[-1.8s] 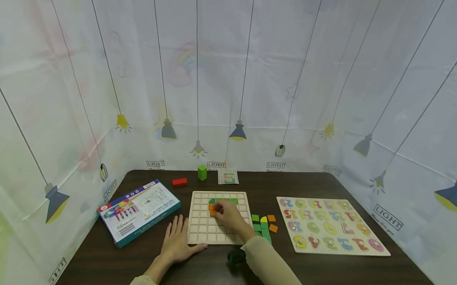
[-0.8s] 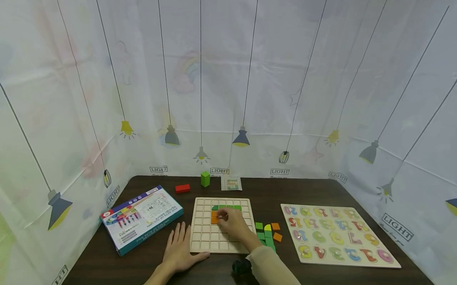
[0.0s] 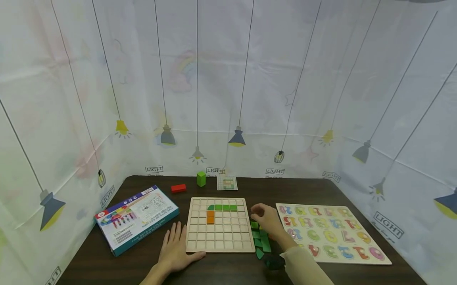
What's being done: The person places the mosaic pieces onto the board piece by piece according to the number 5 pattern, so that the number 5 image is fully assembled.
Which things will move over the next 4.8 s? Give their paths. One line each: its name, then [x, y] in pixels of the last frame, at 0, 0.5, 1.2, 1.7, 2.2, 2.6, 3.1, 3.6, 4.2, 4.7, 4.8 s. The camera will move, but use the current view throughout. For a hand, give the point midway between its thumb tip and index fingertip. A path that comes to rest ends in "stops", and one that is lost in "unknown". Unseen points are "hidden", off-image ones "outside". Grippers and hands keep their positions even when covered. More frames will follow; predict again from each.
orange square tile: [270, 225] [270, 225] [270, 225] [269, 223] [263, 218] [251, 217] [231, 218] [219, 219] stops
right hand: [259, 210] [275, 216] [276, 221] [275, 219] [270, 214] [258, 213] [238, 213] [227, 215] stops

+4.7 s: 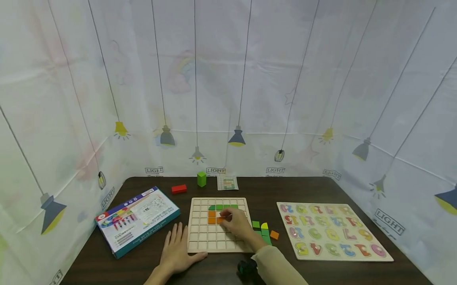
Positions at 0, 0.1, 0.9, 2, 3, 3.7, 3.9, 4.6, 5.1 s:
orange square tile: [274, 235] [274, 235] hidden [273, 235] [271, 230] [252, 218] [245, 219] [228, 219] [228, 220]
right hand: [229, 215] [230, 214] [259, 216] [279, 229] [277, 225] [259, 214] [252, 213] [234, 214] [235, 215]

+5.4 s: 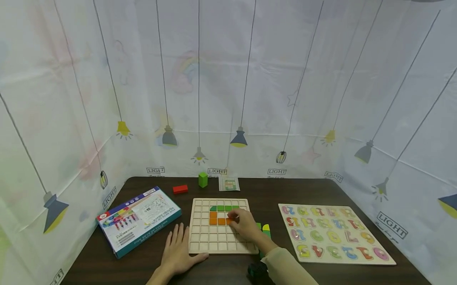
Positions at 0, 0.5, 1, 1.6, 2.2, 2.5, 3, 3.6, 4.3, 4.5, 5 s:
yellow quarter-circle tile: [266, 227] [266, 227] hidden hidden [266, 228] [267, 227] [265, 226] [259, 221] [241, 221] [238, 221] [236, 221]
right hand: [236, 217] [236, 217] [246, 214] [268, 219] [274, 223] [275, 223] [271, 222] [265, 217] [248, 217] [245, 217] [242, 216]

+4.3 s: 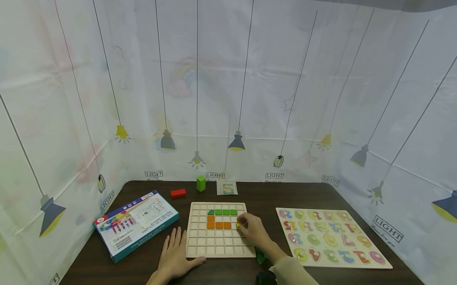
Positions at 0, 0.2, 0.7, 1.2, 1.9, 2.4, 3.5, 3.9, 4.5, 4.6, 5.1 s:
green square tile: [264, 238] [264, 238] [264, 238] [264, 238] [264, 238] [264, 238] [265, 236] [264, 233] [249, 230] [245, 230] [236, 232]
right hand: [245, 220] [242, 220] [240, 220] [240, 220] [252, 216] [265, 223] [272, 232] [271, 227] [257, 224] [253, 225] [244, 227]

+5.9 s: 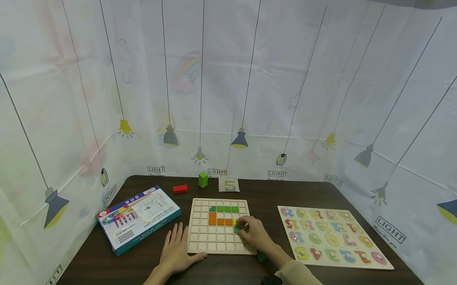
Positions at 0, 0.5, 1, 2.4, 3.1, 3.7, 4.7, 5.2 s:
green square tile: hidden hidden hidden [268, 241] [265, 233] [247, 233] [238, 237] [238, 237]
right hand: [245, 224] [253, 224] [264, 230] [275, 236] [272, 229] [255, 228] [246, 231] [254, 225]

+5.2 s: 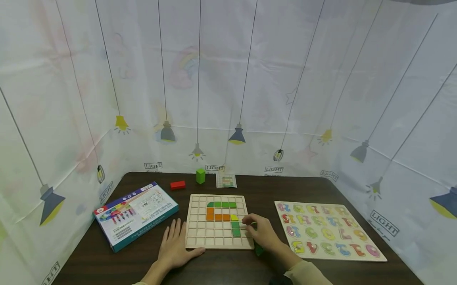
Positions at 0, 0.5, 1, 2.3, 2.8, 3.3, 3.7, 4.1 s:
green quarter-circle tile: [258, 251] [258, 251] [258, 251] [259, 253] [258, 251] [248, 243] [238, 240] [236, 240]
right hand: [251, 221] [261, 222] [264, 236] [264, 246] [264, 245] [254, 237] [245, 235] [243, 235]

